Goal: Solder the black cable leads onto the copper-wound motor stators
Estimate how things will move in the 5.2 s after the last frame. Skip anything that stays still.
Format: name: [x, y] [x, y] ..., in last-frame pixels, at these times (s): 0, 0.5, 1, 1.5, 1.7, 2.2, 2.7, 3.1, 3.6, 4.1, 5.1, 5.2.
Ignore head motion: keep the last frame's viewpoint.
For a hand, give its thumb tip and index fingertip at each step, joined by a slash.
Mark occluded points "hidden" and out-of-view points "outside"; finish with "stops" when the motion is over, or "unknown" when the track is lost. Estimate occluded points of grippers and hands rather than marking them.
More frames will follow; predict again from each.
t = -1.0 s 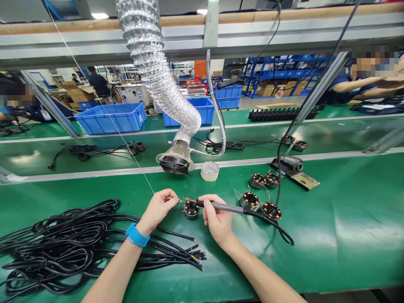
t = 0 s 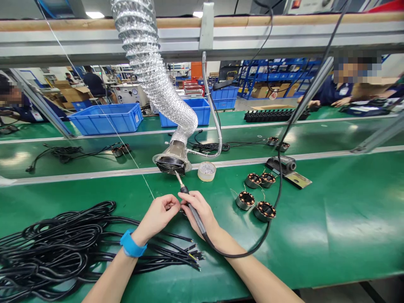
grey soldering iron: [193, 210] [191, 213] [222, 211] [217, 213] [217, 213] [222, 211] [202, 214] [190, 213] [191, 216] [195, 210] [211, 228] [212, 227]
right hand: [186, 206]/[178, 195] [186, 209]/[176, 200] [204, 204]/[198, 205] [202, 206]/[195, 210] [203, 206]/[196, 209] [205, 205]/[198, 206] [193, 207]/[187, 198] [186, 208]/[177, 198] [186, 211]/[178, 200] [187, 208]/[183, 196] [199, 217]/[192, 218] [200, 217]/[192, 218]

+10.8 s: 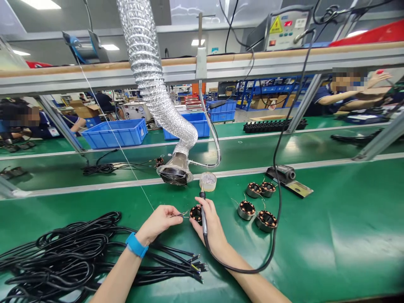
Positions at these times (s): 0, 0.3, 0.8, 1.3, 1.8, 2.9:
copper-wound motor stator: [197, 215] [196, 215] [195, 216] [194, 217] [195, 214] [176, 202]
thin silver solder wire: [146, 196] [147, 195] [149, 192] [150, 196] [148, 195] [136, 193]
black power cable: [177, 216] hidden hidden hidden hidden [162, 222]
left hand: [185, 218]/[179, 221] [185, 213]/[181, 216] [186, 214]/[183, 216] [188, 216]/[185, 220] [186, 211]/[183, 216] [169, 195]/[169, 197]
right hand: [195, 220]/[195, 199] [195, 221]/[195, 200] [193, 223]/[193, 202] [193, 222]/[193, 202] [194, 219]/[193, 200] [207, 208]/[203, 198]

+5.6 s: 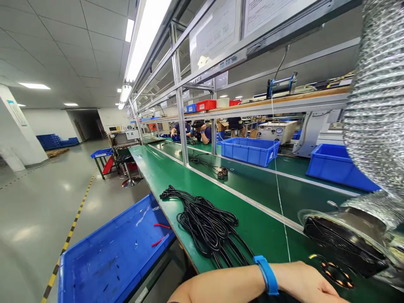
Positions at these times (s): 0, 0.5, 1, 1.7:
thin silver solder wire: [287, 242] [289, 250] [281, 224] [296, 260]

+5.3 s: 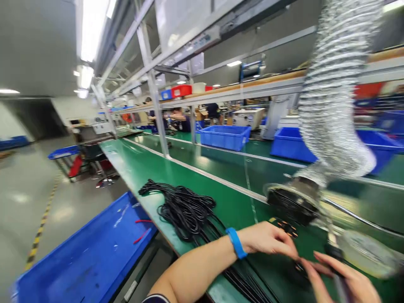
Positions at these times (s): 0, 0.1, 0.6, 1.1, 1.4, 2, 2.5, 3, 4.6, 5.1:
grey soldering iron: [338, 274] [344, 296] outside outside outside outside outside outside hidden outside
copper-wound motor stator: [300, 269] [301, 271] [312, 281] stops
thin silver solder wire: [254, 209] [248, 206] [245, 206] [246, 206] [245, 206] [246, 207] [247, 207] [247, 207] [250, 209] [251, 209]
left hand: [299, 260]/[293, 255] [296, 253]/[287, 251] [296, 259]/[284, 255] [294, 256]/[283, 251] [294, 256]/[283, 251] [296, 256]/[283, 251] [297, 257]/[284, 252] [297, 258]/[284, 254] [293, 251]/[283, 251] [295, 261]/[286, 265]
right hand: [313, 262]/[318, 256] [315, 263]/[320, 256] [358, 291]/[330, 282] [344, 287]/[321, 282] [345, 287]/[322, 281] [345, 289]/[323, 283] [351, 293]/[326, 283] [350, 291]/[325, 281] unknown

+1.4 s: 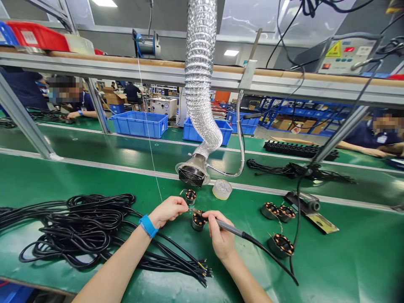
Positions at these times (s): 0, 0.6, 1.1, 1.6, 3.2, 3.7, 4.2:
grey soldering iron: [223, 225] [223, 225] [226, 227] [225, 226] hidden [231, 232] [228, 232]
left hand: [191, 210]/[186, 210] [192, 209]/[186, 210] [192, 209]/[186, 210] [192, 210]/[187, 211] [192, 205]/[187, 209] [191, 213]/[188, 218] [192, 213]/[188, 217]

